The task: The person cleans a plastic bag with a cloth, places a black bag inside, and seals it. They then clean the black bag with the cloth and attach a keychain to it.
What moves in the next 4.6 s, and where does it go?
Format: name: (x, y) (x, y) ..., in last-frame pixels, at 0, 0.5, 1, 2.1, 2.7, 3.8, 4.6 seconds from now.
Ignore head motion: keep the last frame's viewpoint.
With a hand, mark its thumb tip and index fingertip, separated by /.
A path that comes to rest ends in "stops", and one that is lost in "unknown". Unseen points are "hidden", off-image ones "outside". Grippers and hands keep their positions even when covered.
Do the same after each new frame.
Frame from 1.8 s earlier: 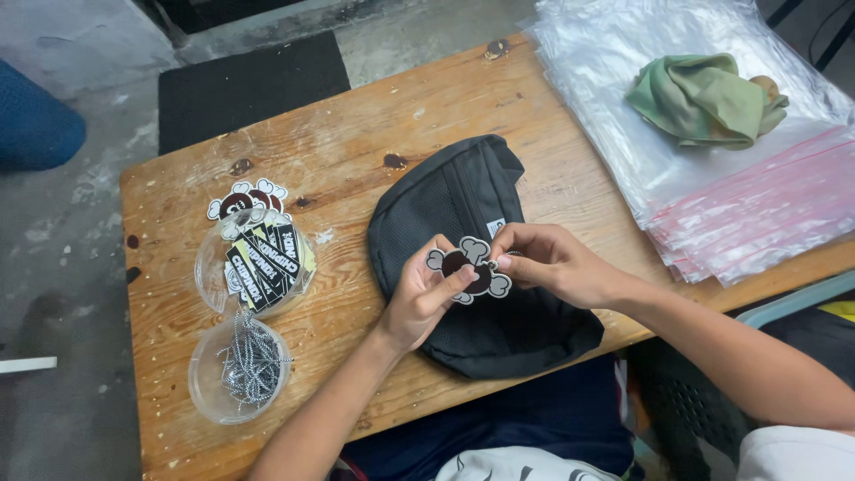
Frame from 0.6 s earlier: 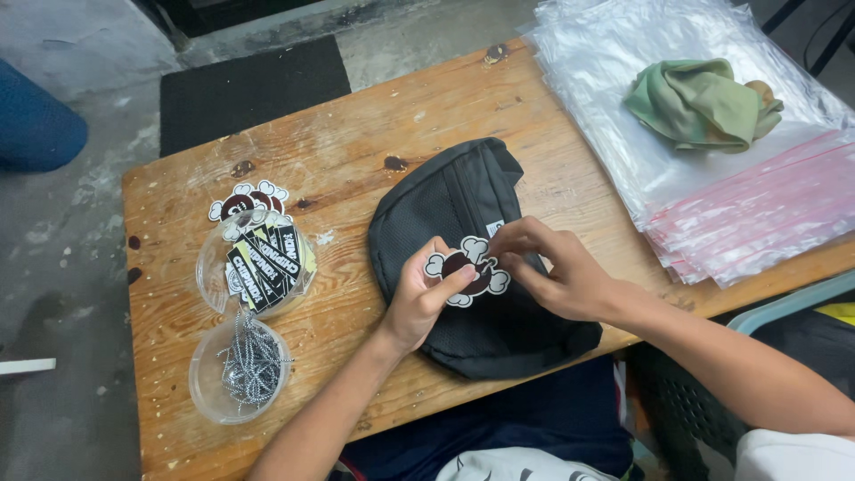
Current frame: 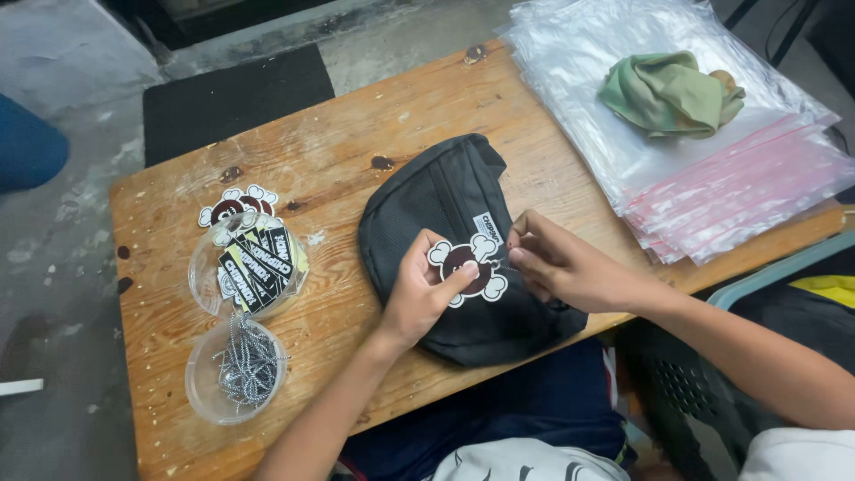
skull and crossbones keychain: (466, 269) (494, 278) (507, 283) stops
left hand: (475, 267)/(457, 259) (493, 304)/(492, 240) (516, 254)/(520, 237) (542, 280)/(535, 282) (551, 274)/(548, 272) (542, 276)/(545, 279) (551, 279)/(559, 277)
right hand: (518, 252)/(511, 254) (525, 285)/(533, 279) (542, 278)/(520, 249) (557, 247)/(550, 254) (558, 280)/(561, 280) (577, 260)/(577, 254) (576, 256)/(576, 253)

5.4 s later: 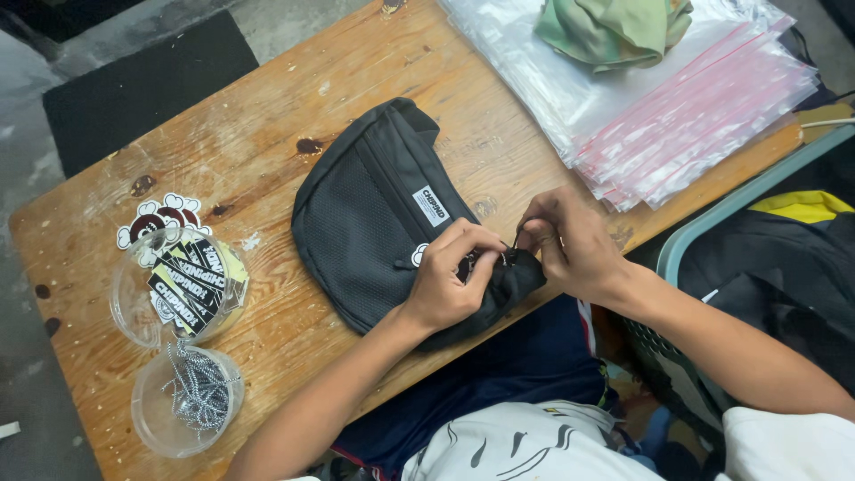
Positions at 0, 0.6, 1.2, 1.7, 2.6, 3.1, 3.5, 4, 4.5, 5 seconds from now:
left hand: (497, 249)/(504, 249) (493, 251)/(501, 253) (505, 262)/(509, 262) (510, 257)/(503, 267) (459, 238)/(488, 224) (451, 236)/(484, 224) (449, 235)/(477, 216) (458, 237)/(481, 221) (491, 252)/(490, 254) (493, 249)/(492, 254)
right hand: (525, 223)/(525, 222) (526, 222)/(525, 222) (512, 227)/(508, 219) (513, 277)/(532, 262) (507, 272)/(509, 275) (495, 271)/(492, 256) (476, 263)/(482, 247) (475, 261)/(476, 256) (502, 245)/(493, 244) (509, 252)/(510, 223)

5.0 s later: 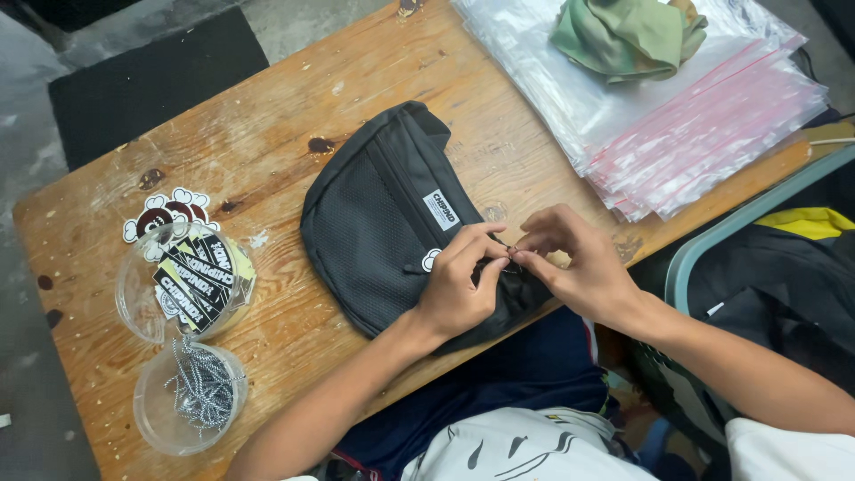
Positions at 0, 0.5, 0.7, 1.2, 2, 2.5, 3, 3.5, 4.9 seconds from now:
right hand: (519, 257)/(521, 228) (516, 257)/(506, 252) (515, 261)/(507, 258) (520, 268)/(511, 260) (511, 258)/(507, 235) (516, 260)/(519, 241) (519, 257)/(518, 242) (515, 263)/(519, 250) (512, 255)/(509, 255)

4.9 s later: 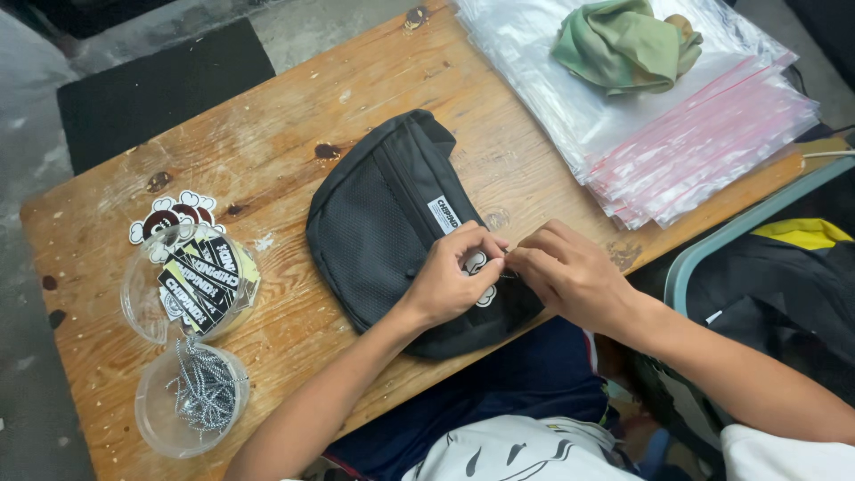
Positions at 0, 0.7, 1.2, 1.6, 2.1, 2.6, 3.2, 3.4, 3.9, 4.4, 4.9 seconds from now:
left hand: (503, 264)/(502, 262) (500, 267)/(493, 277) (498, 262)/(498, 271) (502, 267)/(506, 264) (501, 270)/(500, 270) (498, 262)/(498, 265) (496, 262)/(495, 264) (502, 264)/(499, 268) stops
right hand: (514, 260)/(512, 261) (513, 271)/(522, 267) (513, 269)/(523, 273) (513, 257)/(521, 271) (512, 266)/(514, 274) (505, 261)/(513, 262) (507, 262)/(511, 260) (513, 269)/(516, 265) (513, 262)/(505, 258) (516, 264)/(511, 262) (515, 263)/(525, 269)

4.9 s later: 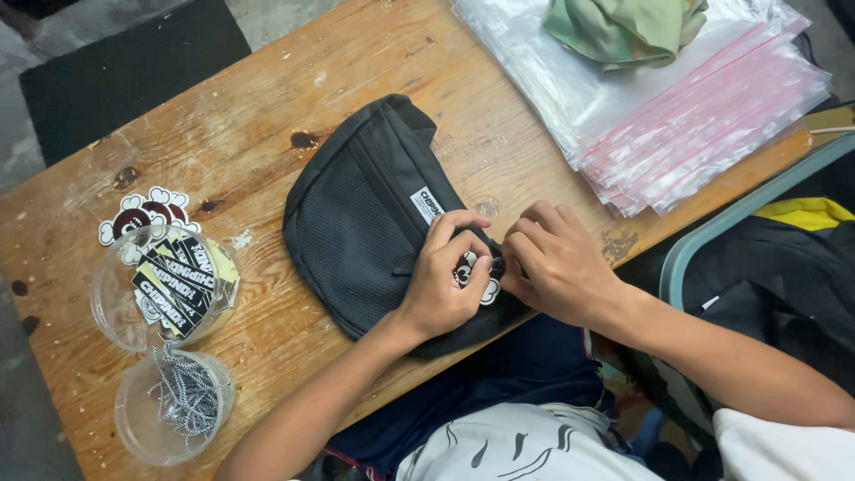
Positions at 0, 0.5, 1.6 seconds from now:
black zippered bag: (382, 224) (382, 224) (715, 255)
skull and crossbones keychain: (469, 270) (467, 263) (604, 262)
left hand: (488, 256)/(482, 264) (481, 286)/(477, 249) (538, 277)/(507, 243)
right hand: (504, 255)/(515, 262) (491, 243)/(501, 231) (851, 282)/(847, 320)

